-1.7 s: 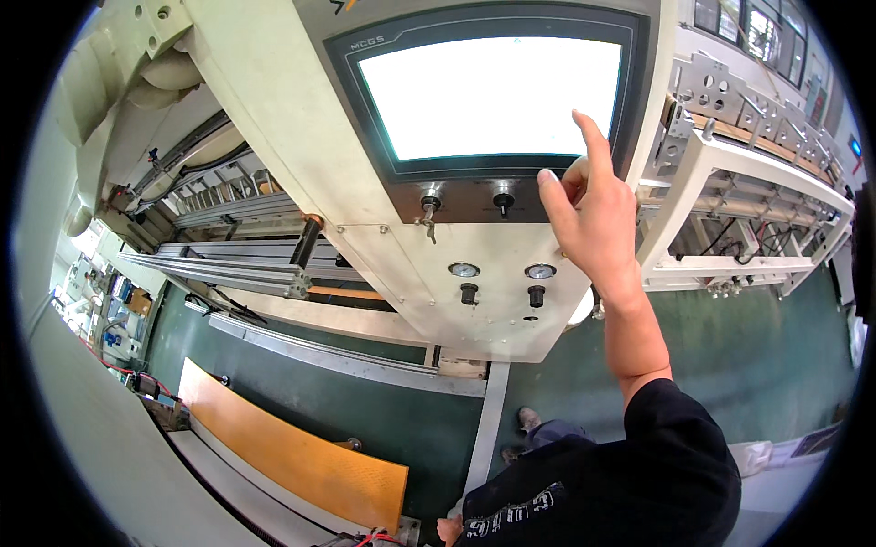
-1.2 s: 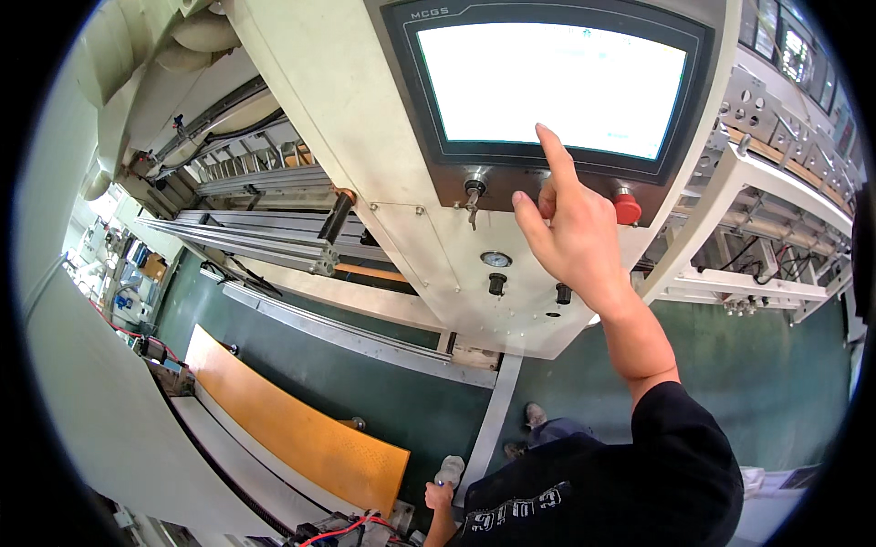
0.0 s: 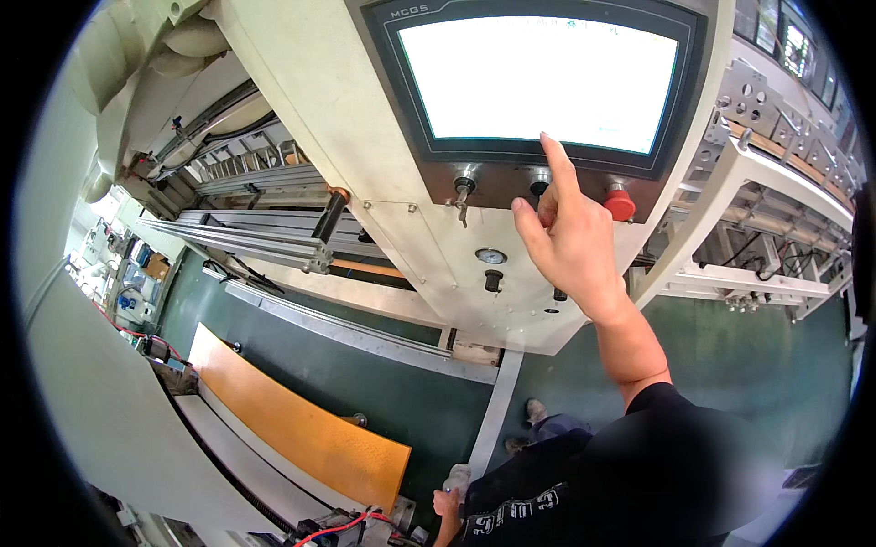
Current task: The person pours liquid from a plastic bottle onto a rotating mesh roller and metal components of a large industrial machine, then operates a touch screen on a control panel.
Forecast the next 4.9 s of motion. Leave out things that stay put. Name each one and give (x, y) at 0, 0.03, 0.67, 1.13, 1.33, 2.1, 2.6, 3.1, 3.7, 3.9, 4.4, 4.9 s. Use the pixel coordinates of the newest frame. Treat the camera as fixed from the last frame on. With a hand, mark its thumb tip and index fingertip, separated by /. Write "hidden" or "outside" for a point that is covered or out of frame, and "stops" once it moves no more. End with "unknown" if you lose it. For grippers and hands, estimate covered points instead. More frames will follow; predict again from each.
clear plastic bottle with blue cap: (457, 481) (457, 480) (473, 490) (537, 525) (604, 518) (693, 497) outside outside hidden hidden hidden hidden
left hand: (457, 490)/(443, 494) (457, 490)/(443, 494) (477, 497)/(461, 505) (556, 521)/(553, 530) (610, 512)/(610, 519) (694, 495)/(696, 497) (650, 543)/(653, 545) outside unknown
right hand: (528, 207)/(551, 140) (528, 204)/(552, 137) (544, 379)/(543, 365) (548, 363)/(550, 362) (519, 366)/(521, 364) (579, 519)/(571, 518) (556, 507)/(548, 505) (597, 494)/(597, 494) outside outside outside unknown

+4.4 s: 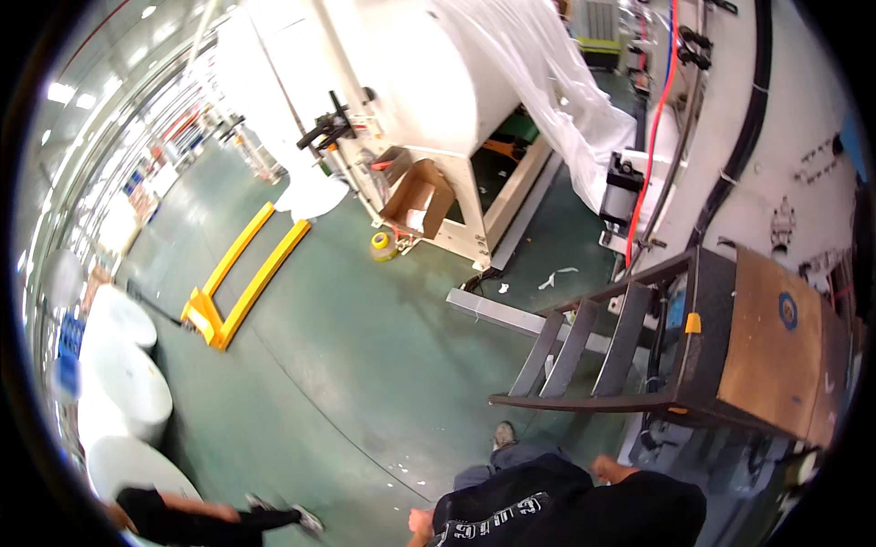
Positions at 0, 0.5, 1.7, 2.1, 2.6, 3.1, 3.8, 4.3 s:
clear plastic bottle with blue cap: hidden hidden (404, 311) (416, 291) stops
left hand: (438, 510)/(421, 514) (390, 430)/(375, 431) (397, 310)/(395, 304) (408, 293)/(407, 287) (416, 286)/(415, 280) (409, 291)/(408, 285) unknown
right hand: (593, 475)/(595, 475) (556, 457)/(556, 461) (494, 423)/(490, 426) (494, 389)/(493, 391) (480, 411)/(478, 413) (489, 393)/(489, 396) stops

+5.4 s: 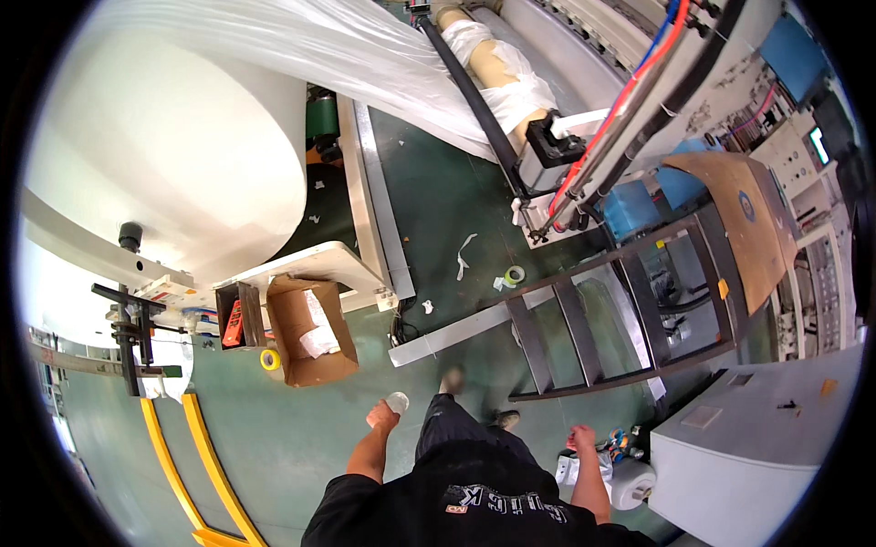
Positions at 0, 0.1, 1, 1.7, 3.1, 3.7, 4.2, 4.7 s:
clear plastic bottle with blue cap: (396, 403) (397, 407) (521, 428) hidden hidden (737, 249) (724, 223) (698, 177)
left hand: (396, 416)/(384, 405) (397, 419)/(386, 408) (524, 427)/(515, 417) (667, 347)/(662, 339) (741, 277)/(733, 279) (745, 254)/(740, 258) (730, 223)/(725, 228) (709, 180)/(707, 184)
right hand: (571, 427)/(571, 427) (571, 434)/(571, 433) (650, 433)/(647, 436) (715, 383)/(714, 384) (762, 281)/(761, 282) (744, 205)/(743, 206) (733, 201)/(733, 202) (697, 152)/(696, 154)

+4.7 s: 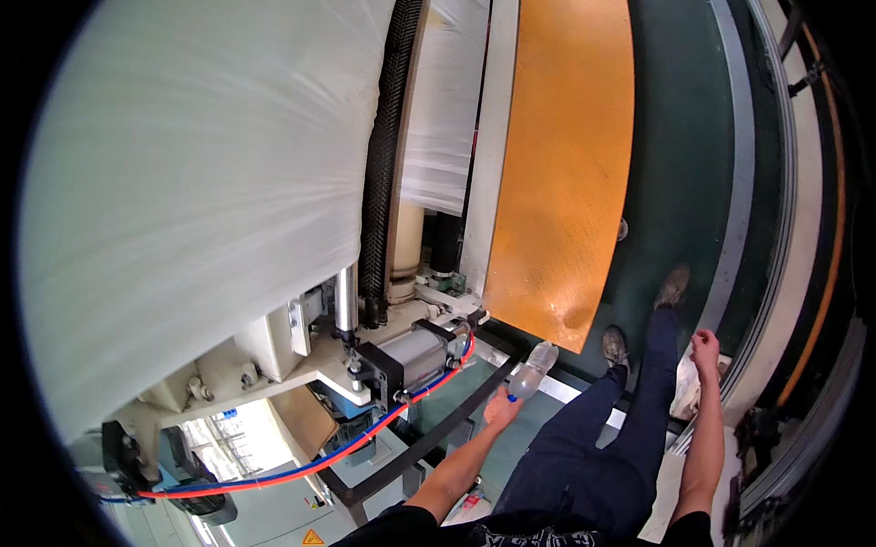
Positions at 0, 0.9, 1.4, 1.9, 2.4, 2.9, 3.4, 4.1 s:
clear plastic bottle with blue cap: (531, 372) (603, 226) (583, 214) (582, 177) (625, 66) outside outside outside
left hand: (520, 400)/(506, 394) (594, 257)/(579, 254) (581, 235)/(563, 235) (584, 193)/(562, 203) (630, 70)/(613, 87) outside outside outside
right hand: (693, 335)/(694, 332) (635, 243)/(631, 207) (717, 223)/(727, 216) (751, 141)/(756, 143) outside outside unknown

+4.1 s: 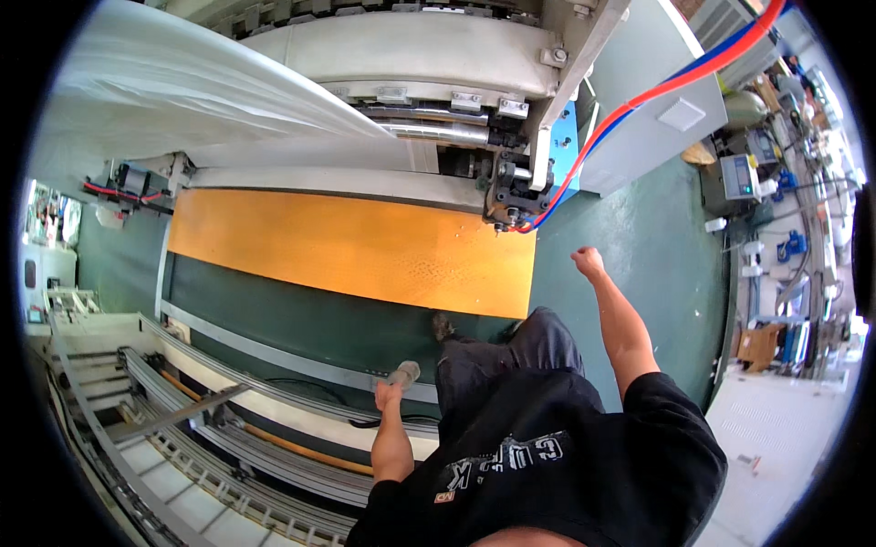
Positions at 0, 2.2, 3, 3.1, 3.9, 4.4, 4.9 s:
clear plastic bottle with blue cap: (402, 376) (500, 368) (440, 371) (435, 369) (257, 284) (263, 229) (314, 179)
left hand: (400, 382)/(384, 381) (509, 369)/(503, 378) (438, 373)/(425, 377) (432, 370)/(419, 373) (209, 317)/(205, 319) (243, 238)/(252, 232) (300, 180)/(320, 179)
right hand: (573, 255)/(576, 255) (583, 248)/(592, 245) (450, 386)/(432, 370) (443, 385)/(426, 368) (259, 303)/(251, 275) (262, 246)/(267, 224) (312, 186)/(322, 179)

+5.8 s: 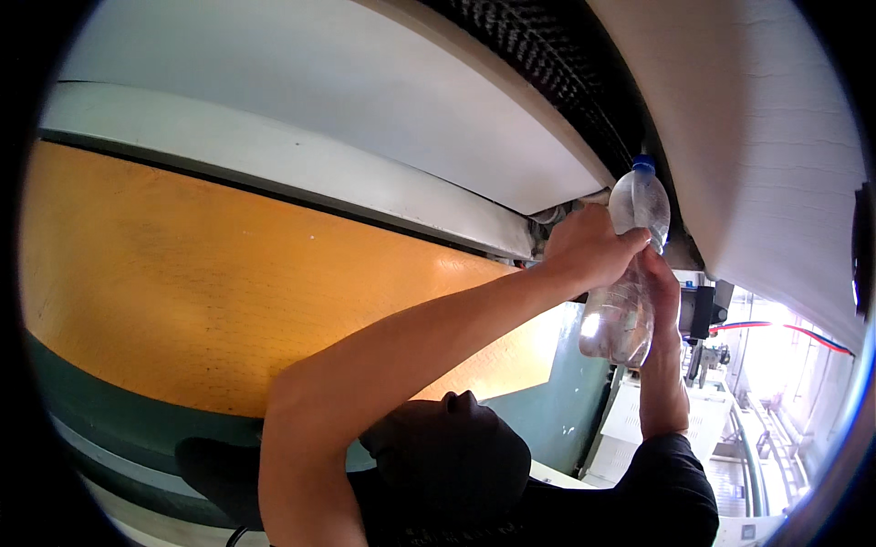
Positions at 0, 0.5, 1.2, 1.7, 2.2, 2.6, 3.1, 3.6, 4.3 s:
clear plastic bottle with blue cap: (628, 264) (638, 266) (650, 281) (632, 266) (638, 269) (626, 254) (600, 224) (565, 198) (439, 84)
left hand: (643, 235)/(606, 249) (647, 237)/(626, 244) (652, 253)/(641, 249) (641, 237)/(622, 242) (657, 231)/(628, 236) (641, 214)/(608, 227) (607, 175)/(584, 192) (561, 137)/(548, 163) outside/(404, 36)
right hand: (654, 247)/(621, 234) (653, 248)/(633, 239) (661, 264)/(644, 256) (650, 248)/(630, 234) (657, 249)/(638, 233) (644, 230)/(623, 214) (626, 197)/(599, 184) (597, 167)/(565, 160) (481, 3)/(443, 23)

